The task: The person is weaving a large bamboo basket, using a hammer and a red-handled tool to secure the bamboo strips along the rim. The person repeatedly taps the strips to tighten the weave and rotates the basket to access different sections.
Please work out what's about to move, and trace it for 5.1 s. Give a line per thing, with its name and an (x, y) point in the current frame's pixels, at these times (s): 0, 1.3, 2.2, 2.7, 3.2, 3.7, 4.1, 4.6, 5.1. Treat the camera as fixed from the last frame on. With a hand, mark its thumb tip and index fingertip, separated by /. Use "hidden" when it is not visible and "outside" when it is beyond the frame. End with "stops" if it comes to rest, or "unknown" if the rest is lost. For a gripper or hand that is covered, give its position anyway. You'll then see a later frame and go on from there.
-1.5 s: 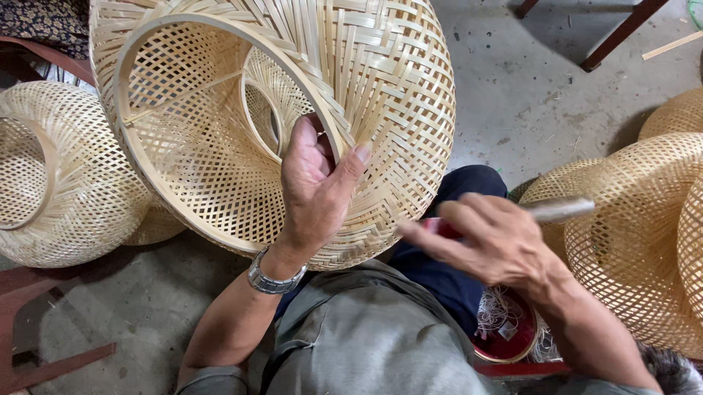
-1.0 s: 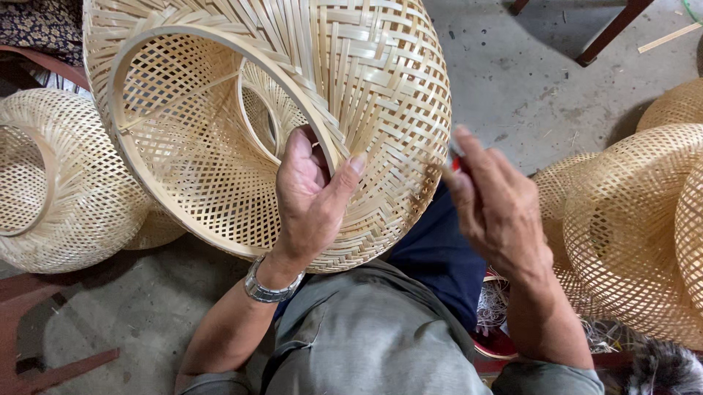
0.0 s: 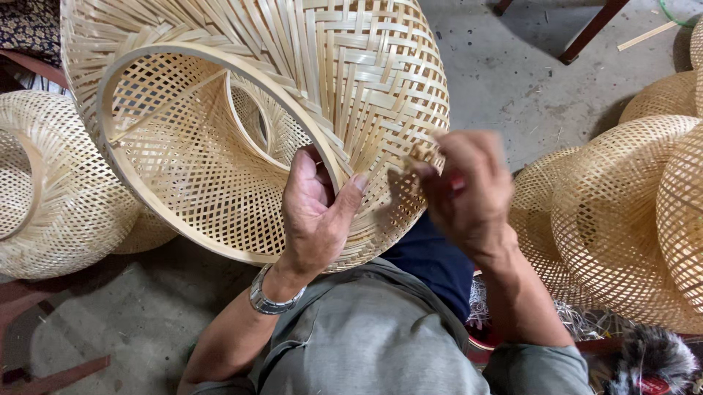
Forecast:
large woven bamboo basket: (261, 118) (280, 118) (275, 115) (258, 109) (238, 110) (247, 122) (264, 111) (273, 112) (273, 119)
knife with red band and wooden handle: (457, 184) (439, 182) (443, 185) (442, 230) (419, 250) (450, 223) (455, 218) (417, 208) (405, 203)
left hand: (360, 179)/(347, 149) (337, 145)/(281, 71) (341, 151)/(344, 131) (343, 148)/(348, 133) (318, 141)/(319, 121) (302, 145)/(303, 124) (344, 152)/(345, 140) (363, 166)/(367, 163) (357, 176)/(369, 161)
right hand: (421, 155)/(439, 131) (393, 185)/(438, 117) (399, 184)/(446, 122) (435, 191)/(422, 181) (417, 214)/(406, 206) (438, 201)/(434, 184) (423, 187)/(437, 169) (394, 188)/(405, 160) (384, 197)/(392, 164)

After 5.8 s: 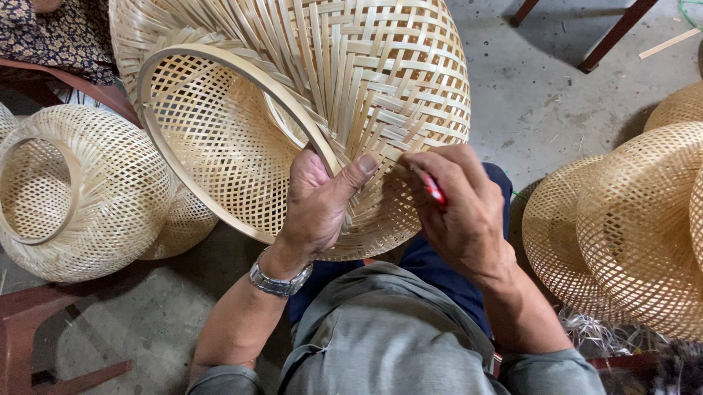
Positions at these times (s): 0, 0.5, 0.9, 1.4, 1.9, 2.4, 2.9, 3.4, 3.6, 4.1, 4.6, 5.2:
large woven bamboo basket: (294, 115) (296, 115) (302, 122) (302, 120) (297, 123) (302, 120) (301, 121) (311, 123) (325, 132) (375, 140) (446, 180) (446, 176)
knife with red band and wooden handle: (437, 193) (465, 207) (462, 213) (440, 213) (448, 222) (448, 234) (426, 237) (461, 218) (478, 199) (503, 222) (554, 274) (555, 266)
left hand: (372, 158)/(377, 171) (362, 157)/(367, 145) (354, 159)/(356, 147) (361, 155)/(365, 136) (355, 155)/(360, 147) (358, 158)/(364, 139) (347, 155)/(349, 133) (337, 154)/(338, 124) (339, 153)/(336, 112) (399, 163)/(391, 101) (463, 186)/(464, 134) (478, 208)/(462, 105)
right hand: (410, 175)/(417, 153) (433, 176)/(445, 161) (425, 187)/(439, 168) (418, 184)/(421, 166) (417, 194)/(433, 172) (416, 206)/(430, 180) (404, 221)/(410, 186) (410, 200)/(439, 161) (417, 208)/(449, 151) (438, 220)/(487, 167) (477, 276)/(533, 221) (482, 274)/(535, 222)

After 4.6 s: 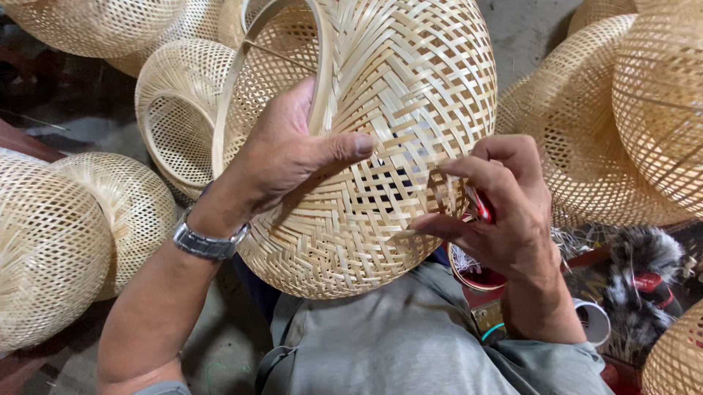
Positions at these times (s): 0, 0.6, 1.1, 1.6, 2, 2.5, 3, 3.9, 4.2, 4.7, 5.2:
knife with red band and wooden handle: (481, 208) (483, 200) (479, 205) (478, 209) (474, 208) (473, 206) (474, 205) (472, 214) (475, 214) (495, 188) (497, 190)
left hand: (369, 145)/(366, 90) (397, 162)/(355, 59) (395, 195)/(376, 151) (411, 217)/(392, 178) (409, 211)/(392, 173) (413, 206)/(395, 174) (410, 201)/(394, 178) (408, 194)/(396, 176) (408, 192)/(395, 175) (404, 188)/(398, 175) (407, 183)/(398, 164)
right hand: (414, 231)/(450, 162) (421, 227)/(456, 162) (416, 232)/(453, 168) (417, 230)/(453, 170) (416, 229)/(451, 172) (417, 228)/(453, 176) (418, 228)/(454, 178) (431, 226)/(428, 183) (444, 216)/(425, 183) (446, 217)/(427, 176) (436, 195)/(431, 178)

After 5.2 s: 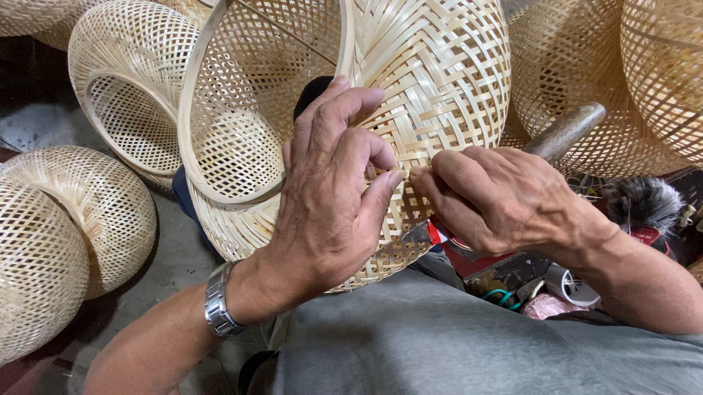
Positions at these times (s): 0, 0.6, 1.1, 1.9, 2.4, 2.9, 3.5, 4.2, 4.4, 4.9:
large woven bamboo basket: (344, 132) (345, 131) (343, 132) (342, 135) (350, 133) (342, 93) (249, 84) (255, 107) stops
knife with red band and wooden handle: (503, 178) (512, 198) (522, 171) (558, 185) (495, 177) (533, 137) (435, 169) (413, 227) (411, 228) (488, 161)
left hand: (398, 179)/(386, 160) (396, 183)/(390, 138) (400, 180)/(398, 122) (403, 196)/(388, 107) (368, 89)/(345, 100) (331, 94)/(340, 64) (290, 117)/(279, 90) (279, 141)/(254, 91) (278, 137)/(248, 88) (250, 132)/(262, 94)
right hand: (431, 186)/(425, 167) (461, 170)/(473, 141) (447, 170)/(456, 149) (474, 201)/(474, 146) (452, 168)/(461, 118) (494, 125)/(533, 42) (380, 150)/(388, 115) (373, 254)/(365, 140) (375, 257)/(367, 142) (424, 170)/(452, 82)

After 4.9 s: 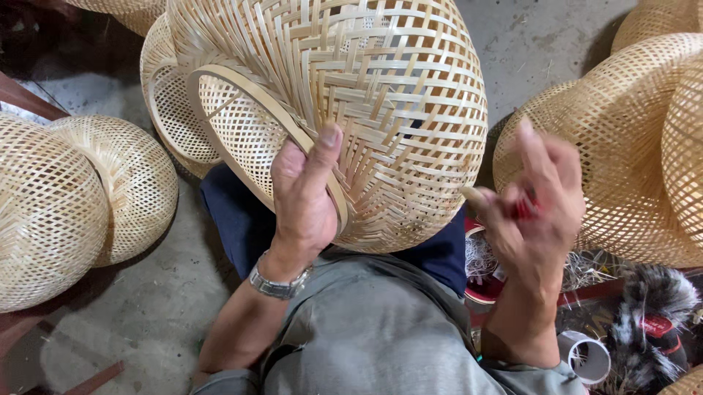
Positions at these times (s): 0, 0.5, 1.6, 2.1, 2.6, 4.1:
knife with red band and wooden handle: (526, 208) (477, 205) (472, 226) (467, 227) (470, 227) (454, 233)
left hand: (326, 135)/(336, 105) (369, 137)/(358, 103) (392, 151)/(353, 112) (387, 160)/(344, 122) (386, 160)/(332, 120) (373, 159)/(324, 124)
right hand: (464, 203)/(506, 131) (425, 207)/(484, 136) (401, 227)/(422, 164) (393, 224)/(416, 167) (392, 219)/(411, 167) (428, 201)/(433, 172)

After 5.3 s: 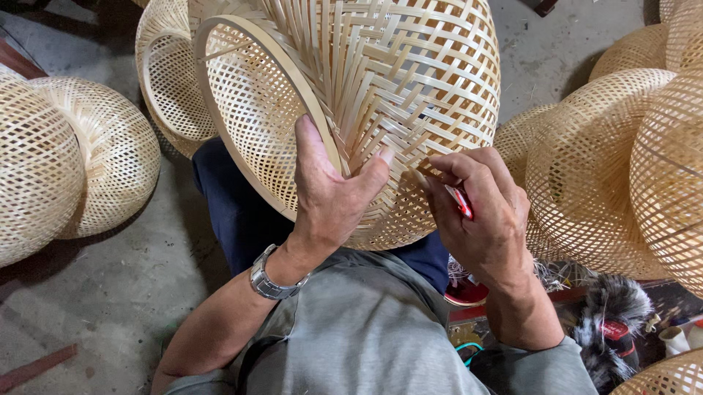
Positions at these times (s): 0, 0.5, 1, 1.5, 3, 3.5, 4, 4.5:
knife with red band and wooden handle: (462, 204) (463, 205) (469, 210) (474, 209) (475, 213) (464, 209) (456, 201) (507, 207)
left hand: (390, 153)/(346, 113) (395, 151)/(348, 114) (377, 147)/(351, 114) (381, 141)/(356, 110) (403, 156)/(377, 128) (397, 153)/(376, 128) (389, 142)/(375, 129) (401, 138)/(394, 100)
right hand: (428, 179)/(437, 159) (426, 181)/(441, 159) (421, 187)/(440, 162) (423, 187)/(444, 162) (435, 177)/(446, 159) (433, 175)/(438, 153) (441, 169)/(450, 155) (466, 176)/(483, 169)

